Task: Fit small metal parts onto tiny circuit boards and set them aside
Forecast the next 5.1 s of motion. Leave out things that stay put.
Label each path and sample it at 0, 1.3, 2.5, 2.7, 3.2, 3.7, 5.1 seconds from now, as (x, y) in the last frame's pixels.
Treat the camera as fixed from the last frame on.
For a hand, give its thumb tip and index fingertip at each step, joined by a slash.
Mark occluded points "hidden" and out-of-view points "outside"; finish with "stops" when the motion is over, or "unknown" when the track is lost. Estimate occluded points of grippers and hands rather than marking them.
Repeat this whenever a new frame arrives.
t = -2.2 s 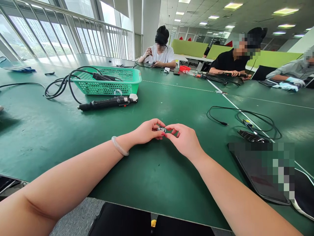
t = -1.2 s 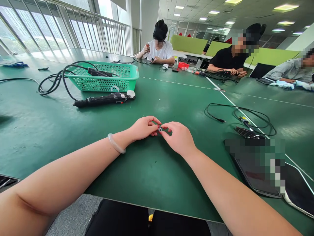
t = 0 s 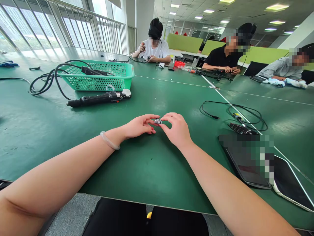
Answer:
tiny circuit board: (158, 121) (142, 118) (108, 114) hidden hidden hidden hidden
left hand: (154, 131)/(160, 118) (147, 121)/(149, 119) (106, 104)/(106, 102) (123, 108)/(125, 110) (130, 106)/(133, 107) (160, 130)/(161, 134) (161, 129)/(166, 120)
right hand: (162, 124)/(160, 121) (154, 126)/(155, 125) (161, 125)/(160, 126) (161, 124)/(159, 126) (162, 123)/(162, 119) (165, 121)/(162, 119) (161, 121)/(161, 125)

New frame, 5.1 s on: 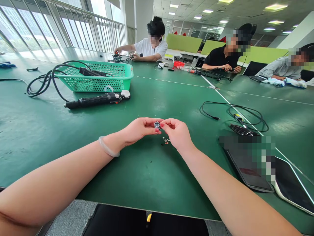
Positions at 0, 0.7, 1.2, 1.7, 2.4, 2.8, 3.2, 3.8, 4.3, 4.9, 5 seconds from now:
tiny circuit board: (157, 125) (156, 126) (158, 127) (157, 127) (157, 127) (151, 123) (154, 127) (153, 124) (154, 132) (157, 133) (157, 133)
left hand: (161, 132)/(165, 121) (160, 127)/(163, 120) (158, 132)/(164, 122) (160, 130)/(163, 123) (160, 132)/(165, 125) (156, 127)/(157, 122) (157, 132)/(159, 125) (156, 127)/(153, 124) (155, 137)/(154, 130) (159, 137)/(157, 131) (158, 137)/(157, 131)
right hand: (160, 123)/(160, 127) (162, 125)/(159, 127) (163, 127)/(160, 131) (163, 128)/(161, 132) (162, 127)/(160, 130) (166, 136)/(166, 137) (170, 134)/(168, 138) (166, 128)/(164, 132) (169, 140)/(167, 144) (164, 132)/(164, 135) (165, 131)/(164, 134)

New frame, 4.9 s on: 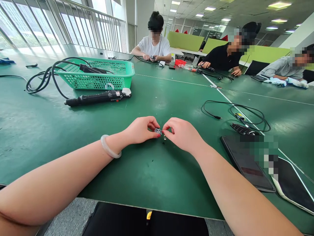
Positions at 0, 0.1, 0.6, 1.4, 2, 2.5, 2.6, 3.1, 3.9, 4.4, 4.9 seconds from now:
tiny circuit board: (158, 131) (158, 131) (158, 128) (157, 124) (155, 122) (156, 125) (156, 125) (157, 124) (155, 124) (157, 126) (158, 127)
small rectangular metal bracket: (165, 138) (165, 138) (165, 138) (165, 138) (165, 138) (165, 138) (165, 138) (165, 138) (164, 129) (163, 124) (159, 126)
tiny black part: (163, 143) (163, 143) (163, 143) (163, 143) (162, 134) (160, 125) (159, 124) hidden hidden hidden hidden
left hand: (160, 136)/(158, 130) (160, 136)/(158, 129) (162, 134)/(157, 128) (160, 127)/(156, 123) (159, 122)/(153, 121) (160, 130)/(154, 124) (161, 130)/(155, 124) (161, 127)/(155, 124) (159, 128)/(153, 123) (160, 132)/(155, 125) (161, 134)/(156, 126)
right hand: (166, 130)/(166, 133) (166, 129)/(166, 133) (163, 127)/(161, 131) (165, 121)/(160, 122) (164, 143)/(165, 140) (163, 125)/(161, 126) (161, 124)/(160, 126) (160, 125)/(161, 126) (166, 134)/(164, 136) (165, 122)/(163, 122) (160, 124)/(159, 125)

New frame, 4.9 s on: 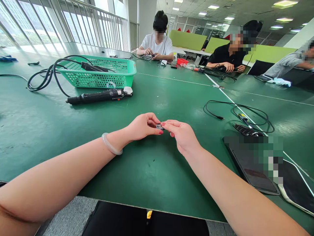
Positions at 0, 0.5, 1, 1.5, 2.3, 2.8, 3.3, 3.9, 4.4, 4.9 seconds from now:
tiny circuit board: (160, 127) (160, 126) (160, 127) (159, 126) (159, 124) (162, 121) (162, 119) (131, 116) (110, 114) (111, 115)
left hand: (163, 133)/(158, 126) (164, 134)/(158, 126) (164, 133)/(158, 126) (163, 133)/(158, 126) (163, 130)/(157, 123) (160, 134)/(161, 116) (162, 131)/(161, 114) (136, 117)/(141, 115) (111, 114)/(109, 111) (111, 115)/(109, 114)
right hand: (162, 123)/(161, 124) (162, 125)/(161, 124) (162, 124)/(161, 126) (161, 125)/(160, 124) (163, 128)/(160, 123) (165, 124)/(162, 121) (165, 123)/(163, 119) (163, 123)/(163, 119) (169, 121)/(168, 119) (170, 121)/(168, 120)

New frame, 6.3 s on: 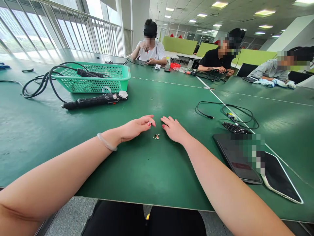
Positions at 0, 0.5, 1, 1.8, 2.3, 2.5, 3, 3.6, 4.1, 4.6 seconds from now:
tiny circuit board: (150, 123) (146, 115) (151, 124) (154, 125) (154, 127) (154, 127) (154, 129) (150, 126) (152, 127) (154, 125)
left hand: (154, 125)/(155, 127) (149, 117)/(152, 116) (153, 124)/(156, 122) (158, 125)/(154, 124) (158, 125)/(154, 124) (158, 124)/(155, 123) (158, 128)/(154, 127) (152, 126)/(149, 123) (154, 126)/(150, 124) (156, 127)/(148, 123)
right hand: (163, 124)/(158, 120) (157, 135)/(154, 136) (160, 121)/(156, 122) (156, 121)/(158, 124) (154, 121)/(156, 125) (154, 121)/(156, 125) (152, 124)/(153, 128) (161, 136)/(158, 138) (158, 127)/(157, 129) (157, 126)/(158, 128)

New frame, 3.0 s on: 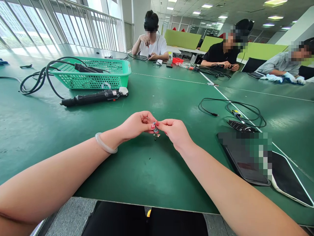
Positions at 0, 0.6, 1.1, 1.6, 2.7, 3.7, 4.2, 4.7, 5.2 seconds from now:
tiny circuit board: (155, 127) (151, 124) (153, 125) (155, 123) (152, 123) (153, 127) (155, 127) (154, 127) (150, 122)
left hand: (160, 127)/(155, 125) (153, 124)/(150, 121) (156, 124)/(151, 122) (157, 125)/(149, 121) (151, 123)/(151, 119) (154, 131)/(156, 124) (155, 130)/(155, 121) (155, 129)/(155, 121) (152, 126)/(150, 118)
right hand: (153, 122)/(154, 126) (163, 134)/(160, 137) (160, 125)/(159, 127) (158, 124)/(160, 127) (158, 132)/(155, 133) (156, 127)/(151, 128) (163, 121)/(157, 120) (159, 126)/(151, 127) (158, 140)/(157, 142)

